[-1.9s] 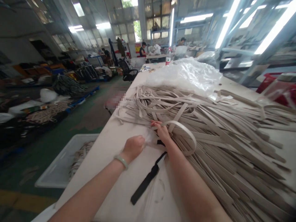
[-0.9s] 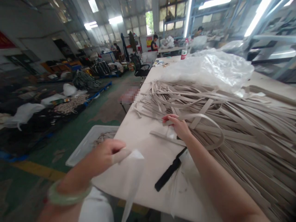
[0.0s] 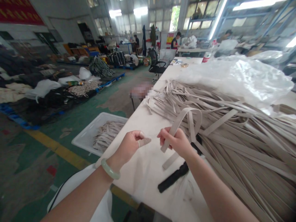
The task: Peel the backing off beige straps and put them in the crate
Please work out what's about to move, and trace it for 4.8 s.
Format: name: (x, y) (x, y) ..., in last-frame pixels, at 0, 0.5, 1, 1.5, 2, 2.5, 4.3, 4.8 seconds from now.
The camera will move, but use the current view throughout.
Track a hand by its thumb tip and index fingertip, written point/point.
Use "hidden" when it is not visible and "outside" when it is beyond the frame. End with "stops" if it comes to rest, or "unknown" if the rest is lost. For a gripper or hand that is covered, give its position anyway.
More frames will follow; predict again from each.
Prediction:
beige strap: (191, 111) (200, 125) (184, 120) (167, 125) (178, 128) (166, 126) (137, 122) (167, 131)
translucent backing strip: (144, 173) (147, 176) (132, 179) (122, 180) (120, 188) (110, 193) hidden hidden
left hand: (153, 141)/(147, 142) (158, 151)/(152, 153) (156, 155)/(150, 160) (152, 161)/(152, 163) (152, 149)/(147, 156) (150, 149)/(147, 156) unknown
right hand: (160, 129)/(159, 139) (157, 140)/(161, 144) (169, 124)/(159, 134) (162, 128)/(154, 127) (156, 140)/(152, 139) (148, 142)/(143, 140) (136, 177)/(122, 166) (163, 139)/(156, 133)

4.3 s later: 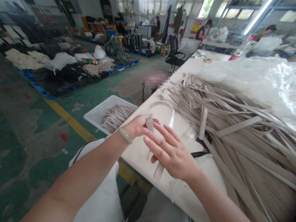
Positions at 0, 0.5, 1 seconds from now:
beige strap: (162, 105) (191, 119) (189, 131)
right hand: (153, 154)/(143, 141) (188, 125)/(179, 119) unknown

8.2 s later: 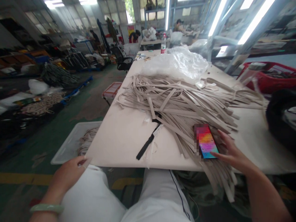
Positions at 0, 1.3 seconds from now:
right hand: (210, 151)/(218, 131) (212, 153)/(209, 146)

